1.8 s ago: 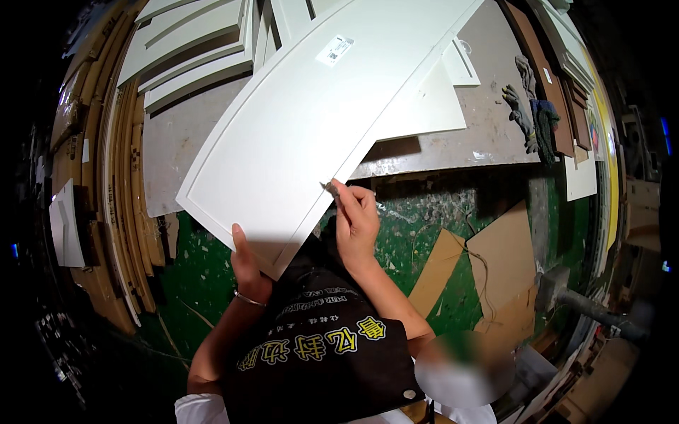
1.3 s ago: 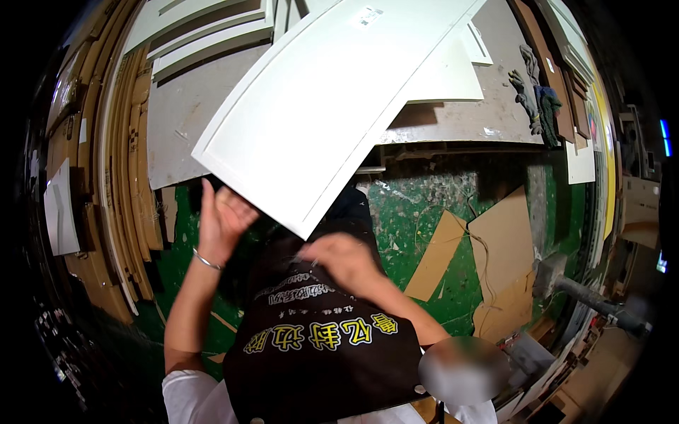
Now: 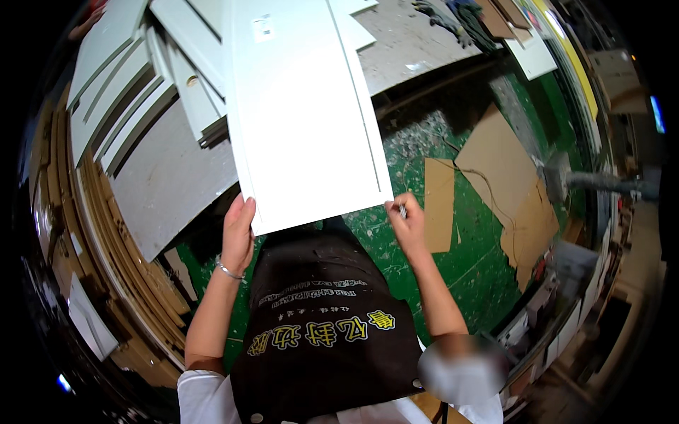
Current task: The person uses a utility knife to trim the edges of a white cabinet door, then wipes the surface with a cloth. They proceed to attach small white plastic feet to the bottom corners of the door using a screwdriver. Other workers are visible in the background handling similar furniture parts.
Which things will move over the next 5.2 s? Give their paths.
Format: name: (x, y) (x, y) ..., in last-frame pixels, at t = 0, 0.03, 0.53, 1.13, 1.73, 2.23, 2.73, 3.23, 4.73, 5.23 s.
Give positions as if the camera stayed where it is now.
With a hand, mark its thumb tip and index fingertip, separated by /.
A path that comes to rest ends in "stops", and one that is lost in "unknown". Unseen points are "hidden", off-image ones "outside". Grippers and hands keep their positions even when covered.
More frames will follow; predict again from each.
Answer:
small metal utility blade: (402, 211) (392, 222) (401, 201) (307, 221) (431, 197) (403, 205) (379, 205) (391, 206) (366, 213) (329, 254)
left hand: (250, 197)/(260, 188) (251, 198)/(261, 189) (256, 203)/(266, 205) (252, 178)/(262, 198) (253, 172)/(258, 184) (248, 173)/(253, 186) (249, 174)/(255, 186) (249, 176)/(255, 186) (256, 175)/(257, 187) (282, 217)/(280, 223)
right hand: (383, 204)/(390, 209) (379, 215)/(386, 218) (401, 212)/(407, 199) (301, 239)/(292, 225) (416, 191)/(407, 199) (396, 212)/(406, 200) (379, 211)/(391, 197) (379, 212)/(391, 196) (352, 207)/(353, 212) (318, 248)/(338, 241)

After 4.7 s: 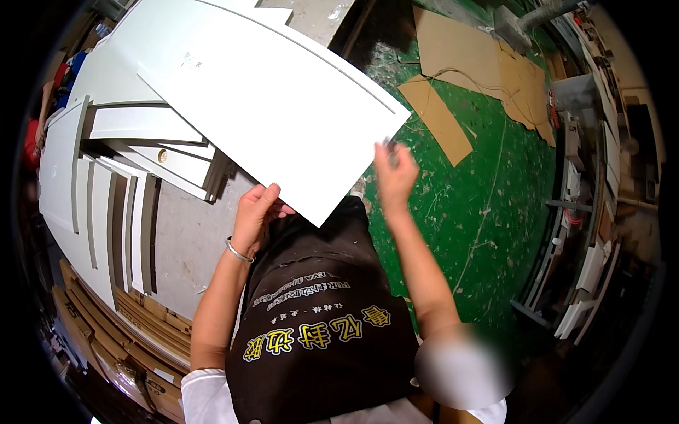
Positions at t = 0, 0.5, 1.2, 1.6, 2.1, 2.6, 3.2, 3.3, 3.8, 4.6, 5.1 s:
long white cabinet door: (242, 74) (236, 71) (271, 52) (282, 27) (239, 40) (242, 38) (238, 37) (237, 37) (242, 31) (223, 54) (213, 71)
small metal utility blade: (390, 147) (385, 205) (437, 44) outside outside outside outside outside outside (277, 27) (271, 34)
left hand: (275, 182)/(283, 194) (323, 201)/(325, 210) (230, 102)/(225, 83) (244, 115)/(238, 98) (235, 129)/(238, 112) (233, 127)/(233, 112) (227, 125)/(227, 108) (227, 125)/(227, 109) (231, 123)/(226, 105) (206, 182)/(209, 155) (192, 229)/(190, 206)
right hand: (376, 150)/(379, 155) (372, 206)/(385, 189) (489, 91)/(486, 98) outside/(436, 8) outside outside outside outside outside (287, 32)/(280, 19) (282, 39)/(273, 29)

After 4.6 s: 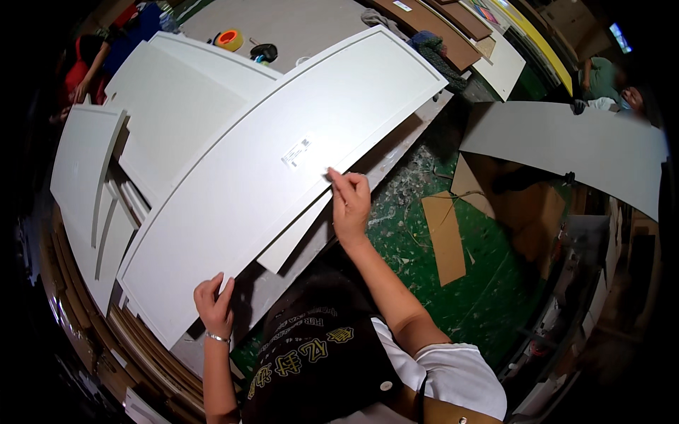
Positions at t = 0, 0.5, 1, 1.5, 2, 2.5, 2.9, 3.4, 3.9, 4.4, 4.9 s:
long white cabinet door: (267, 164) (273, 173) (284, 168) (279, 169) (293, 173) (300, 172) (297, 175) (296, 172) (292, 142) (265, 140) (255, 145)
small metal utility blade: (329, 175) (320, 182) (296, 206) (261, 259) (226, 349) (262, 351) (236, 346) (244, 345) (282, 332) (392, 300) (395, 187)
left hand: (224, 295)/(232, 280) (202, 319)/(205, 308) (164, 324)/(174, 317) (200, 338)/(214, 328) (212, 339)/(222, 331) (199, 327)/(206, 315) (178, 310)/(150, 289) (138, 272)/(146, 266) (201, 246)/(164, 221) (218, 266)/(185, 238) (179, 317)/(152, 317)
right hand: (337, 183)/(335, 169) (329, 193)/(324, 179) (304, 217)/(298, 206) (271, 264)/(260, 254) (241, 354)/(224, 350) (253, 349)/(255, 340) (225, 345)/(232, 342) (233, 344)/(235, 345) (286, 331)/(286, 327) (376, 297)/(376, 294) (377, 194)/(375, 187)

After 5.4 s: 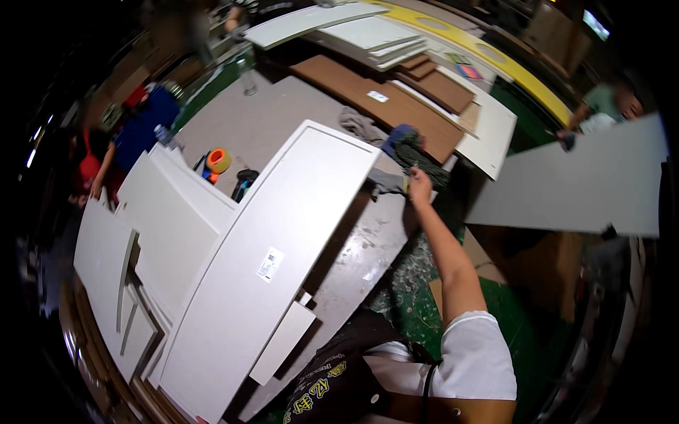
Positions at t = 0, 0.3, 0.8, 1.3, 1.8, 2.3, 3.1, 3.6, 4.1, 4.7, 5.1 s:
long white cabinet door: (260, 254) (251, 279) (264, 273) (245, 314) (242, 305) (249, 306) stops
small metal utility blade: (413, 170) hidden hidden hidden hidden hidden hidden hidden hidden (248, 265) (251, 267)
dark green and blue patterned cloth: (412, 154) (401, 155) (345, 74) (278, 180) (184, 405) (279, 240) (188, 331) (281, 142) (266, 296) (224, 272) (221, 274)
left hand: (198, 421)/(193, 422) outside outside outside outside/(221, 418) outside/(217, 422) (218, 423)/(224, 418) (213, 420)/(219, 416) (213, 423)/(220, 419) (213, 403)/(203, 394) (268, 366)/(256, 348)
right hand: (407, 175)/(405, 172) (401, 170)/(401, 165) (372, 95)/(368, 91) (283, 166)/(274, 155) (189, 387)/(184, 386) (293, 214)/(285, 211) (216, 312)/(206, 312) (311, 145)/(302, 136) (311, 265)/(295, 270) (261, 257)/(243, 258) (260, 261)/(241, 261)

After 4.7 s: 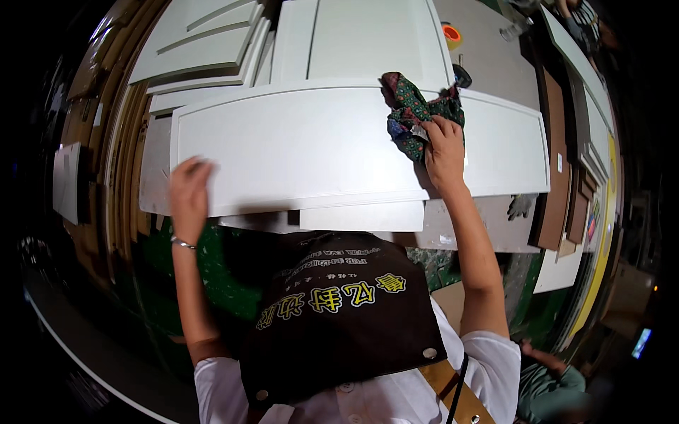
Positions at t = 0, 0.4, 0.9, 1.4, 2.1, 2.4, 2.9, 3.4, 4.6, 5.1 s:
long white cabinet door: (363, 143) (363, 143) (363, 143) (344, 140) (351, 134) (331, 133) (334, 138) (348, 142) (341, 162) (327, 197)
small metal utility blade: (419, 131) (419, 136) (423, 137) (383, 194) hidden hidden hidden hidden hidden hidden
dark green and blue patterned cloth: (419, 117) (412, 113) (416, 111) (364, 144) (398, 138) (357, 140) (355, 111) (527, 176) (521, 153) (512, 103)
left hand: (209, 183)/(210, 165) (327, 216)/(342, 192) (321, 213)/(335, 192) (329, 209)/(325, 197) (326, 208)/(320, 197) (333, 207)/(327, 197) (334, 202)/(334, 192) (331, 204)/(336, 202) (309, 230)/(319, 220) (302, 273)/(288, 261)
right hand: (435, 142)/(426, 124) (430, 143)/(423, 123) (432, 145)/(424, 125) (389, 187)/(372, 184) (424, 175)/(408, 172) (386, 156)/(373, 151) (405, 108)/(397, 99) (526, 174)/(528, 163) (517, 157)/(521, 143) (511, 103)/(513, 91)

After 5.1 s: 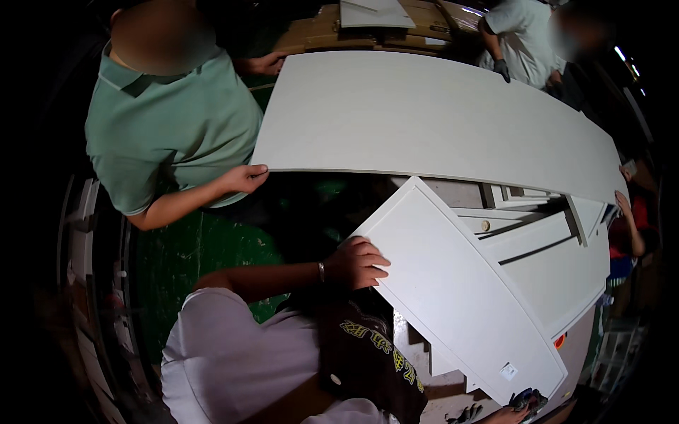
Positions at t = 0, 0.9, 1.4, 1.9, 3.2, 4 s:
long white cabinet door: (472, 302) (440, 275) stops
small metal utility blade: hidden hidden hidden (303, 138) (301, 133) (319, 126)
dark green and blue patterned cloth: (525, 403) (500, 359) (423, 311) stops
left hand: (373, 286)/(388, 273) (325, 175)/(295, 142) (321, 191)/(311, 160) (299, 179)/(312, 178) (312, 183)/(316, 180) (305, 183)/(312, 176)
right hand: (518, 407)/(528, 403) (496, 370)/(509, 361) (474, 283)/(488, 264) (315, 142)/(308, 133) (312, 140)/(303, 134) (328, 132)/(323, 124)

